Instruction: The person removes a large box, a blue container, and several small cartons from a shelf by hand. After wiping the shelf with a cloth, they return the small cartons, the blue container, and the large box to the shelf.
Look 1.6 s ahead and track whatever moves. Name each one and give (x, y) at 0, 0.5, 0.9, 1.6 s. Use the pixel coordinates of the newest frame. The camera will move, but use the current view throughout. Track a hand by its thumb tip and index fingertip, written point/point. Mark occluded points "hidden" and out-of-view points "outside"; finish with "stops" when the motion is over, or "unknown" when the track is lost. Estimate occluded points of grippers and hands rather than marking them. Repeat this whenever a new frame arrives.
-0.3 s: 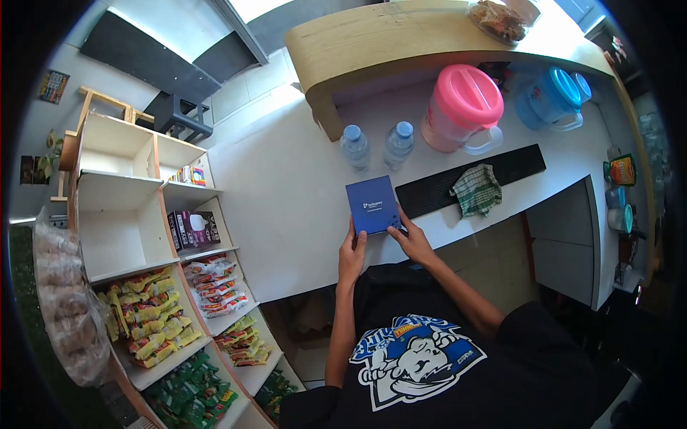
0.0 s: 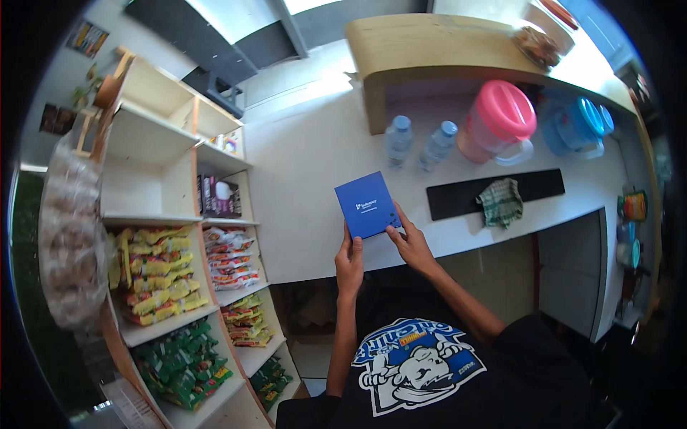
large blue box: (367, 205) (257, 124) (192, 85) (166, 107)
left hand: (359, 235)/(347, 221) (281, 164)/(251, 156) (235, 96)/(195, 107) (179, 116)/(176, 124)
right hand: (387, 227)/(395, 202) (284, 117)/(289, 108) (209, 66)/(217, 70) (181, 117)/(185, 104)

